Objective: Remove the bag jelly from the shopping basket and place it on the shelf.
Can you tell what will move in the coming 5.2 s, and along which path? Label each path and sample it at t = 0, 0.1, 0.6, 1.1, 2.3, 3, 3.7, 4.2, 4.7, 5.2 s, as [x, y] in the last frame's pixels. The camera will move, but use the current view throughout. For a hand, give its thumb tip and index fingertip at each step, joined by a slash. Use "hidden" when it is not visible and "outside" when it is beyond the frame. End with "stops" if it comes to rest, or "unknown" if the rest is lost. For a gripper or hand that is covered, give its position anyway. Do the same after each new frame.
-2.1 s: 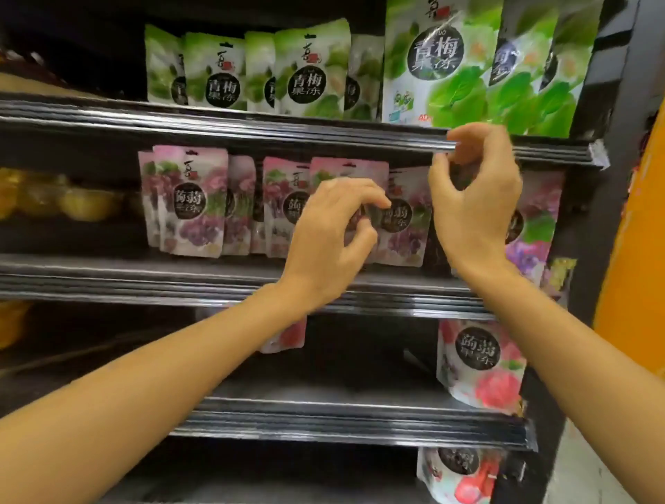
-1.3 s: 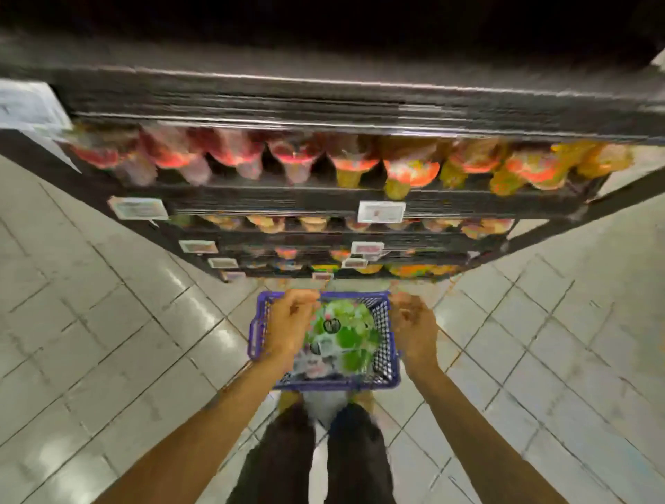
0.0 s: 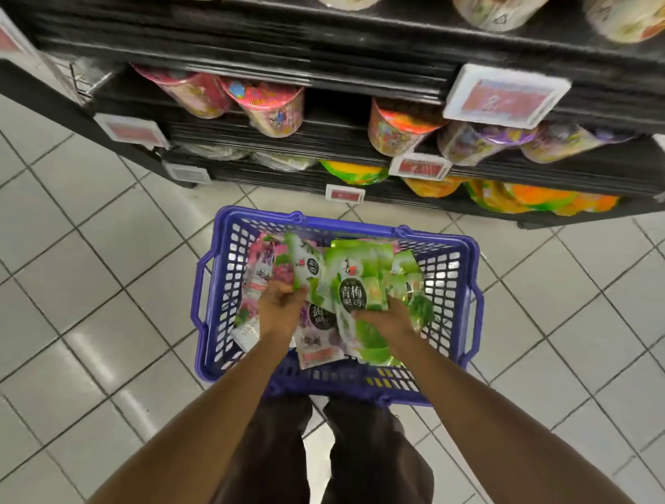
green plum jelly pouch: [359, 298] [366, 299] [389, 293] [442, 325] hidden hidden hidden hidden hidden hidden
green plum jelly pouch: [309, 270] [312, 275] [340, 328] [380, 337] hidden hidden hidden hidden hidden hidden
left hand: [303, 292]/[297, 294] [307, 299]/[297, 304] [376, 319]/[377, 309] [381, 321]/[344, 308] unknown
right hand: [349, 312]/[377, 298] [360, 320]/[383, 301] [356, 339]/[352, 326] [383, 355]/[389, 330] unknown

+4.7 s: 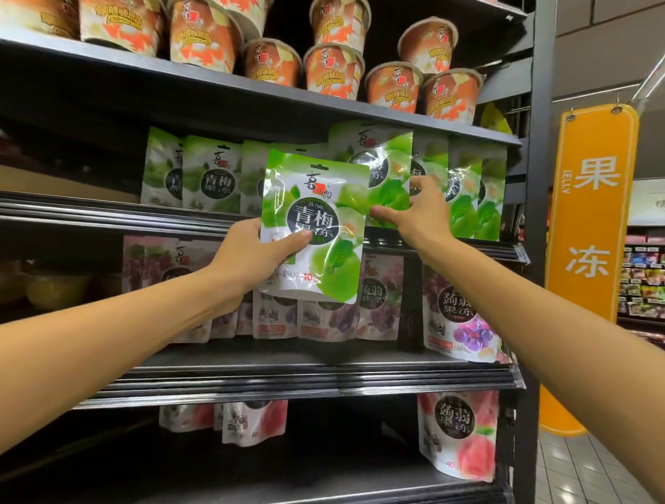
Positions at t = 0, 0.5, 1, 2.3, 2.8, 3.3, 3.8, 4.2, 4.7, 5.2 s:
green plum jelly pouch: [314, 225] [313, 210] [345, 173] hidden hidden hidden hidden hidden hidden hidden
left hand: [308, 231]/[304, 235] [310, 216]/[304, 225] [319, 154]/[299, 169] [241, 444]/[256, 445] outside unknown
right hand: [369, 204]/[407, 182] [380, 197]/[412, 187] [350, 168]/[364, 172] [305, 429]/[298, 418] outside outside unknown

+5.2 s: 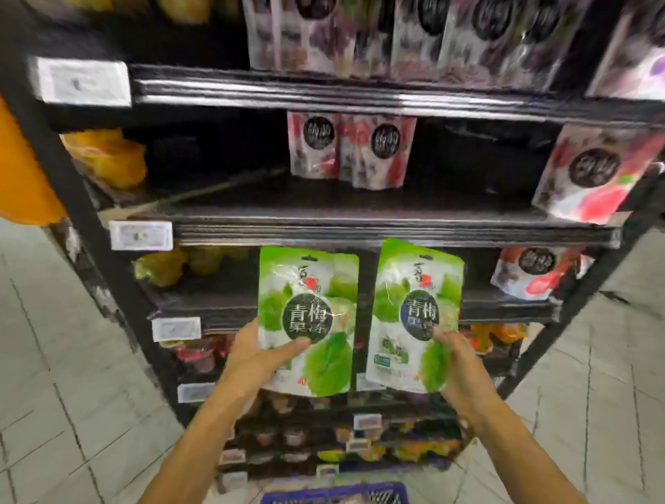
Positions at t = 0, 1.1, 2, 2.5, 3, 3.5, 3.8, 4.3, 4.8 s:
green plum jelly pouch: [416, 315] outside outside outside stops
green plum jelly pouch: [308, 320] outside outside outside outside outside outside stops
left hand: [311, 346]/[298, 320] outside outside outside outside outside outside [358, 217]/[373, 214] outside
right hand: [426, 330]/[419, 325] outside outside outside outside outside outside [428, 226]/[427, 216] outside/[391, 499]

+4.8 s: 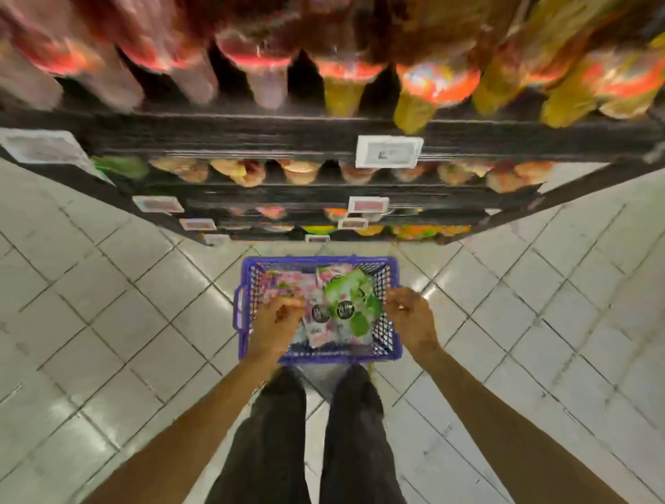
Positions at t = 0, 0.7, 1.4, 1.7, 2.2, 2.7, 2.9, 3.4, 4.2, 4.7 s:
green plum jelly pouch: [365, 291] [365, 291] [359, 294] [351, 303] [391, 268] hidden hidden hidden hidden hidden
green plum jelly pouch: [347, 310] [347, 310] [326, 294] [310, 288] [288, 267] hidden hidden hidden hidden hidden
left hand: [299, 312]/[304, 311] [331, 316]/[338, 317] [331, 311]/[328, 310] [321, 310]/[313, 303] [286, 305]/[282, 287] unknown
right hand: [388, 308]/[383, 301] [353, 316]/[362, 318] [356, 302]/[368, 290] [351, 317]/[362, 307] [381, 294]/[382, 287] unknown

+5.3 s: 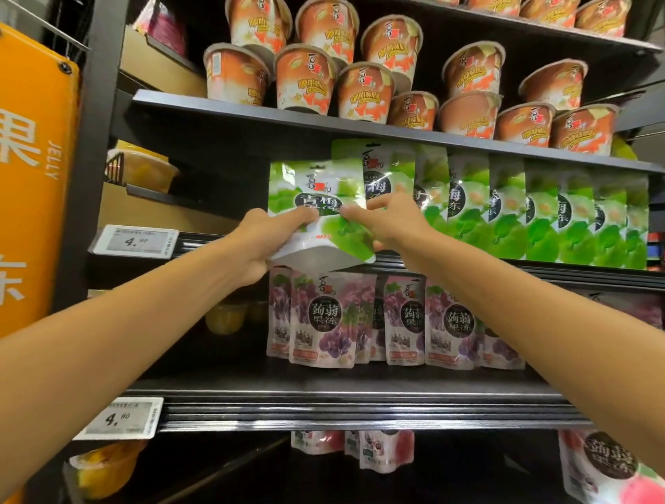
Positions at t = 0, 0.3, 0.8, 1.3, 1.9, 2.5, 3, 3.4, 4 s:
green plum jelly pouch: [318, 214] [329, 186] [324, 182] [328, 187] [328, 209] stops
left hand: [318, 212]/[303, 222] [320, 190]/[286, 189] [318, 228]/[323, 203] [318, 232]/[321, 216] [338, 249]/[349, 236] outside unknown
right hand: [343, 204]/[361, 219] [354, 177]/[367, 171] [357, 190]/[370, 174] [354, 213]/[369, 183] [363, 219]/[378, 199] outside outside unknown

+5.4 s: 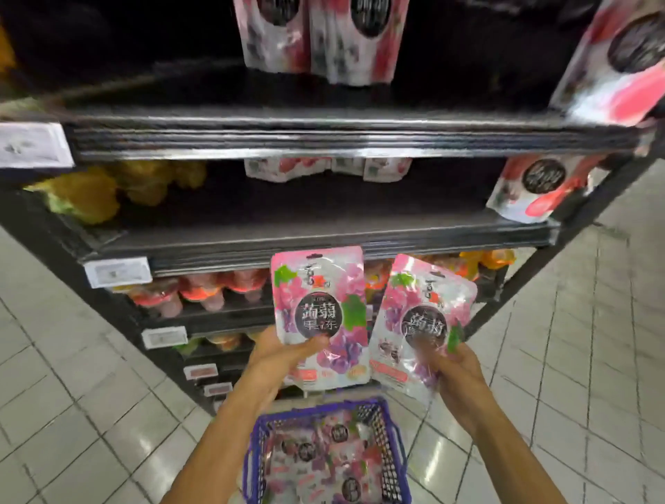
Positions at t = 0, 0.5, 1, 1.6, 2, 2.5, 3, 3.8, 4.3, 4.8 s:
pink grape jelly pouch: [422, 325] [655, 134] outside outside outside outside outside outside hidden hidden
pink grape jelly pouch: [320, 317] [417, 123] outside outside outside outside outside outside hidden hidden
left hand: [331, 343]/[318, 325] [440, 159]/[416, 146] outside outside outside outside outside [506, 91]/[539, 77] [297, 413]/[302, 411] [298, 473]/[298, 472]
right hand: [420, 358]/[419, 342] [627, 178]/[628, 153] outside outside outside outside outside [598, 75]/[601, 56] [387, 403]/[377, 405] [356, 451]/[355, 448]

